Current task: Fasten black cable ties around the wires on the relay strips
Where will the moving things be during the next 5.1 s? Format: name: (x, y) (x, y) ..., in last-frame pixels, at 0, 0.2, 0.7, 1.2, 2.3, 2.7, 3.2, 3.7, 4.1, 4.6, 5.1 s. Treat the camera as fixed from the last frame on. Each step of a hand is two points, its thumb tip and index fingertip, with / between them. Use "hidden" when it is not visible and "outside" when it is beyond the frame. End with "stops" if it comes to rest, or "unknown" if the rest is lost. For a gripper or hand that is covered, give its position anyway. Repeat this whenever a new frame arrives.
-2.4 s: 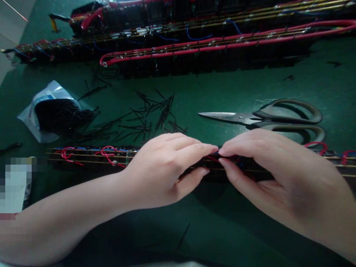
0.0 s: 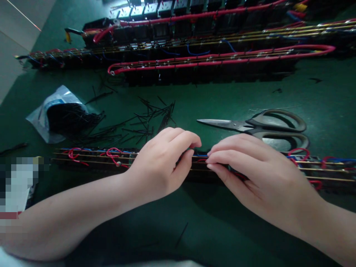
left hand: (190, 149)/(197, 149) (196, 154)/(205, 153) (194, 151)/(194, 155) (194, 150)/(193, 157) (191, 151)/(199, 156) (194, 153)/(202, 158) (194, 154)/(198, 162) (191, 154)/(197, 163) (193, 155)/(199, 162) (193, 156)/(198, 163) (196, 157)/(199, 164)
right hand: (212, 162)/(209, 163) (218, 163)/(213, 165) (218, 171)/(212, 179) (217, 168)/(208, 173) (216, 161)/(208, 163) (218, 162)/(209, 166) (217, 163)/(212, 161) (217, 161)/(210, 161) (219, 161)/(210, 162) (218, 160)/(211, 164) (215, 164)/(210, 168)

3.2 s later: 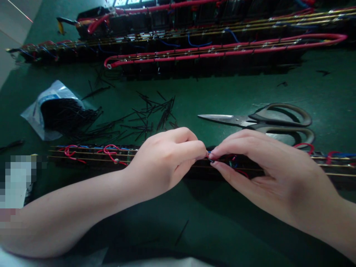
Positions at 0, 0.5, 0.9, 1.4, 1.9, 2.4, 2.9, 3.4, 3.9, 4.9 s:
left hand: (195, 150)/(199, 159) (192, 151)/(198, 159) (194, 152)/(200, 158) (194, 152)/(200, 160) (198, 153)/(200, 161) (198, 155)/(200, 161) (199, 155)/(200, 162) (198, 156)/(201, 162) (201, 156)/(207, 156) (201, 157)/(206, 158)
right hand: (219, 159)/(214, 158) (219, 158)/(212, 158) (221, 157)/(212, 158) (220, 156)/(213, 161) (217, 161)/(212, 165) (216, 161)/(212, 166) (217, 163)/(212, 167) (216, 162)/(211, 167) stops

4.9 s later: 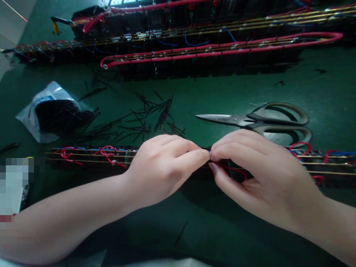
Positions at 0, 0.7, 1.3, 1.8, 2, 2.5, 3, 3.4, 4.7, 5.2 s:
black cable tie: (210, 158) (208, 156) (207, 156) (209, 157) (209, 158) (213, 151) (209, 152) (207, 153) (205, 152) (203, 152)
left hand: (199, 158)/(204, 158) (195, 150)/(199, 158) (201, 157)/(205, 157) (201, 157)/(207, 157) (200, 161)/(206, 159) (199, 155)/(201, 158) (197, 150)/(203, 154) (191, 148)/(200, 158) (200, 150)/(202, 152) (190, 145)/(195, 153)
right hand: (214, 160)/(210, 164) (214, 160)/(212, 166) (211, 156)/(209, 160) (212, 157)/(211, 161) (219, 156)/(213, 164) (224, 158)/(222, 170) (217, 156)/(214, 161) (221, 152)/(211, 157) (216, 157)/(202, 160) (217, 158)/(204, 163)

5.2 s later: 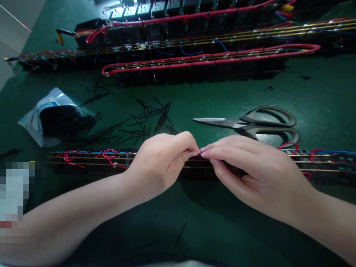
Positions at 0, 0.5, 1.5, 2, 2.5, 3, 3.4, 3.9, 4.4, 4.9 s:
black cable tie: (200, 153) (199, 152) (199, 148) (196, 144) (195, 141) (195, 141) (195, 141) hidden hidden hidden
black cable tie: hidden hidden hidden hidden hidden hidden (123, 129) (215, 149) (218, 149) (219, 150)
left hand: (188, 147)/(192, 154) (188, 145)/(193, 150) (190, 145)/(195, 147) (191, 143)/(199, 142) (113, 133)/(112, 135) (115, 133)/(114, 137) (117, 133)/(114, 135) (207, 146)/(209, 149) (216, 152)/(223, 142) (217, 154)/(224, 145)
right hand: (213, 158)/(201, 163) (212, 160)/(201, 165) (209, 156)/(199, 159) (210, 156)/(199, 160) (209, 157)/(196, 157) (211, 157)/(196, 157) (212, 156)/(196, 159) (220, 150)/(211, 154) (223, 148)/(215, 150) (222, 145)/(218, 149)

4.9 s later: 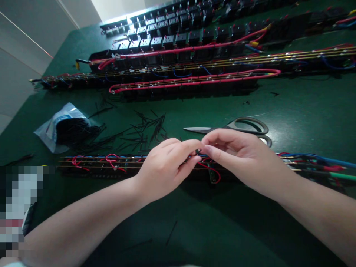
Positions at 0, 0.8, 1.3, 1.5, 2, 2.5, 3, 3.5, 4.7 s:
black cable tie: (199, 151) (221, 150) (224, 147) (223, 148) (220, 149) (220, 148) (219, 148) (219, 149) (216, 150)
left hand: (198, 155)/(203, 148) (200, 173)/(200, 154) (203, 188)/(195, 156) (204, 193)/(192, 159) (202, 185)/(193, 157) (203, 185)/(194, 156) (203, 188)/(196, 157) (202, 184)/(196, 156) (199, 180)/(195, 151)
right hand: (199, 147)/(198, 151) (231, 124)/(235, 133) (222, 131)/(229, 136) (221, 131)/(225, 136) (218, 132)/(224, 138) (217, 133)/(224, 140) (215, 134)/(222, 141) (215, 135)/(224, 143) (215, 133)/(218, 140)

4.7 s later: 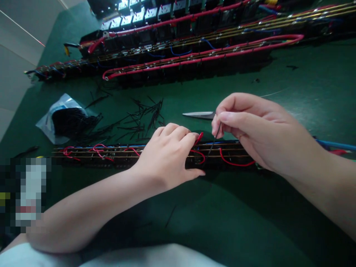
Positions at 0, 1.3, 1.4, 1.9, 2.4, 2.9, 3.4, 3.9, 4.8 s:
black cable tie: (217, 133) (224, 122) (222, 124) (207, 132) (196, 147) (195, 151) (193, 150) (193, 151) hidden
left hand: (199, 167)/(195, 138) (199, 146)/(195, 140) (195, 142)/(196, 142) (187, 140)/(194, 141) (187, 141)/(194, 141) (187, 141)/(194, 143) (188, 139)/(194, 140) (184, 137)/(194, 139) (188, 137)/(185, 145)
right hand: (216, 114)/(220, 123) (226, 104)/(231, 109) (224, 105)/(232, 111) (219, 112)/(218, 117) (207, 146)/(202, 150) (210, 146)/(201, 153) (204, 154)/(196, 161) (201, 155)/(196, 164) (200, 156)/(201, 168)

